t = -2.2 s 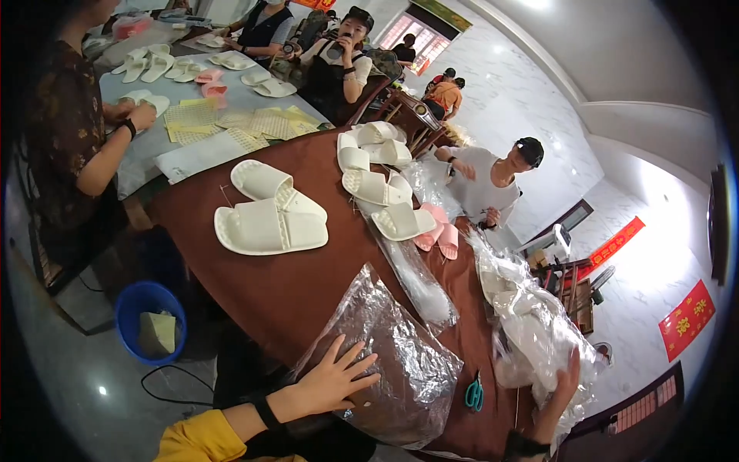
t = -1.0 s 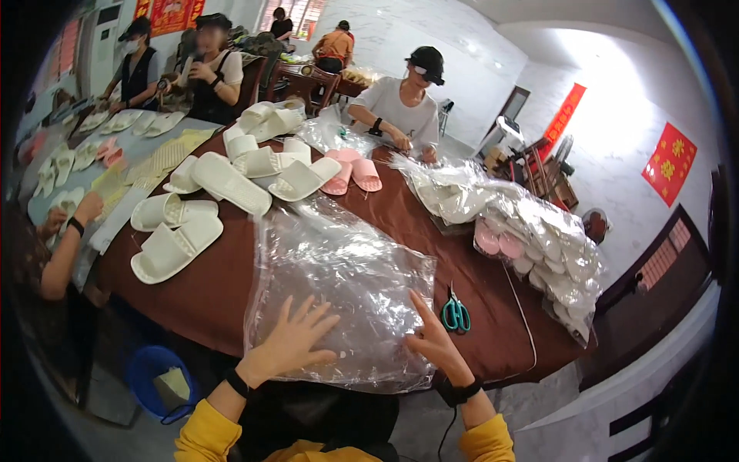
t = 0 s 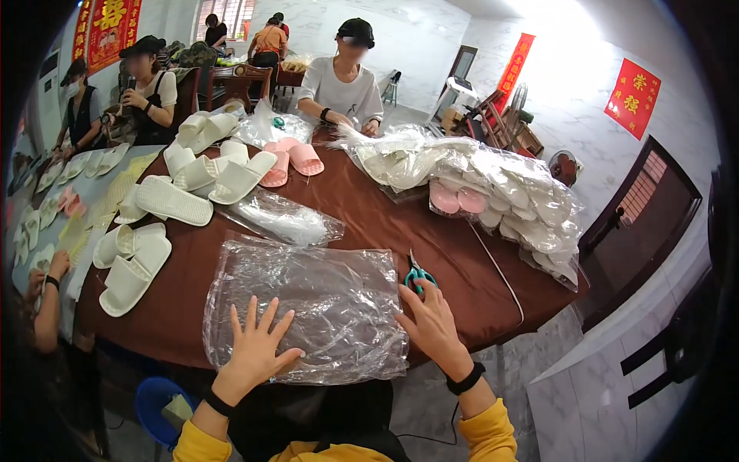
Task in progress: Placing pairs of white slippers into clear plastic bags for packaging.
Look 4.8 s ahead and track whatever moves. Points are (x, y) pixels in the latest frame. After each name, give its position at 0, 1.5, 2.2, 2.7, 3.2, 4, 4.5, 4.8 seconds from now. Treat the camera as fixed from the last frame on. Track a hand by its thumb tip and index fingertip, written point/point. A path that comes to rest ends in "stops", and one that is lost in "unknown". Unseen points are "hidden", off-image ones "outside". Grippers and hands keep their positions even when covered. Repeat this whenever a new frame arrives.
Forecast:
clear bag of white plastic ties: (281, 217) (295, 227) (313, 259) stops
bagged pair of pink slippers: (457, 199) (457, 199) (457, 199) (457, 199) (457, 199) (443, 206) (346, 230) (346, 230)
left hand: (301, 354)/(290, 315) (304, 356)/(291, 316) (274, 382)/(276, 346) (317, 352)/(330, 314) (305, 344)/(305, 317) (311, 357)/(304, 331) (307, 348)/(302, 323) (300, 357)/(296, 329)
right hand: (398, 320)/(405, 286) (356, 251)/(342, 211) (350, 319)/(350, 279) (390, 346)/(376, 322) (505, 237)/(503, 238) (469, 200)/(469, 205) (456, 228)/(457, 219) (510, 236)/(512, 205)

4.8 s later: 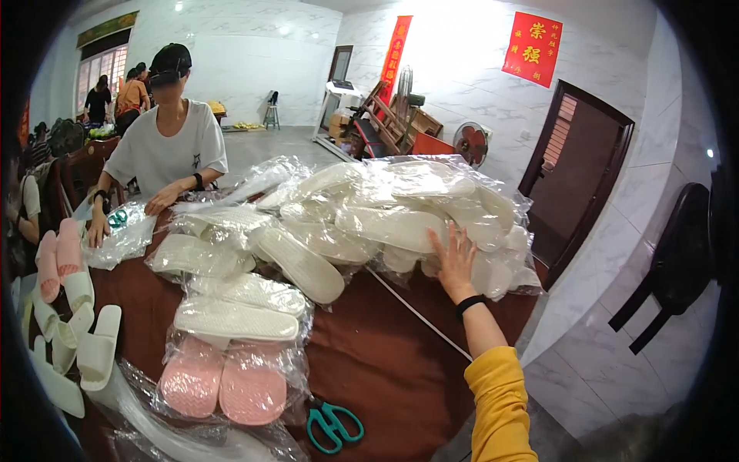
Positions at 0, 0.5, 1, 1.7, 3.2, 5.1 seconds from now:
pile of bagged white slippers: (375, 219) (370, 233) (376, 275) (329, 269) hidden hidden
right hand: (441, 267)/(432, 230) (404, 277)/(383, 253) (437, 334)/(443, 306) (456, 323)/(455, 311) (314, 277)/(315, 253) unknown

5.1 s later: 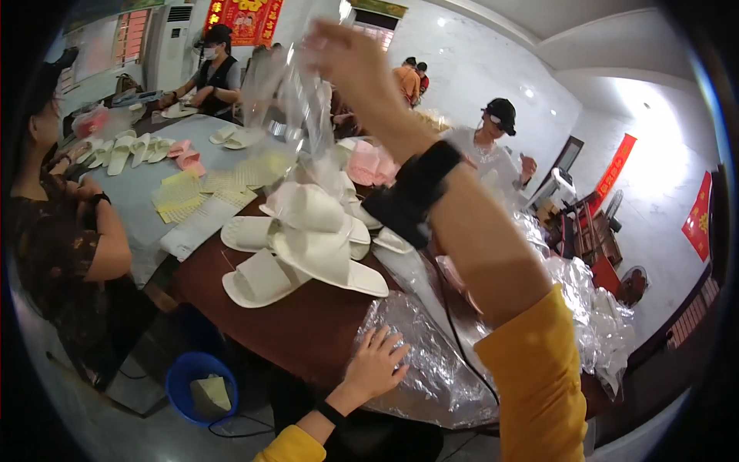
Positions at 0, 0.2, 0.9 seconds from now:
single clear plastic slipper bag: (294, 110) (445, 150) (462, 361)
left hand: (407, 367)/(406, 348) (402, 363)/(404, 339) (392, 355)/(398, 331)
right hand: (315, 62)/(310, 40) (486, 109)/(495, 65) (537, 379)/(535, 362)

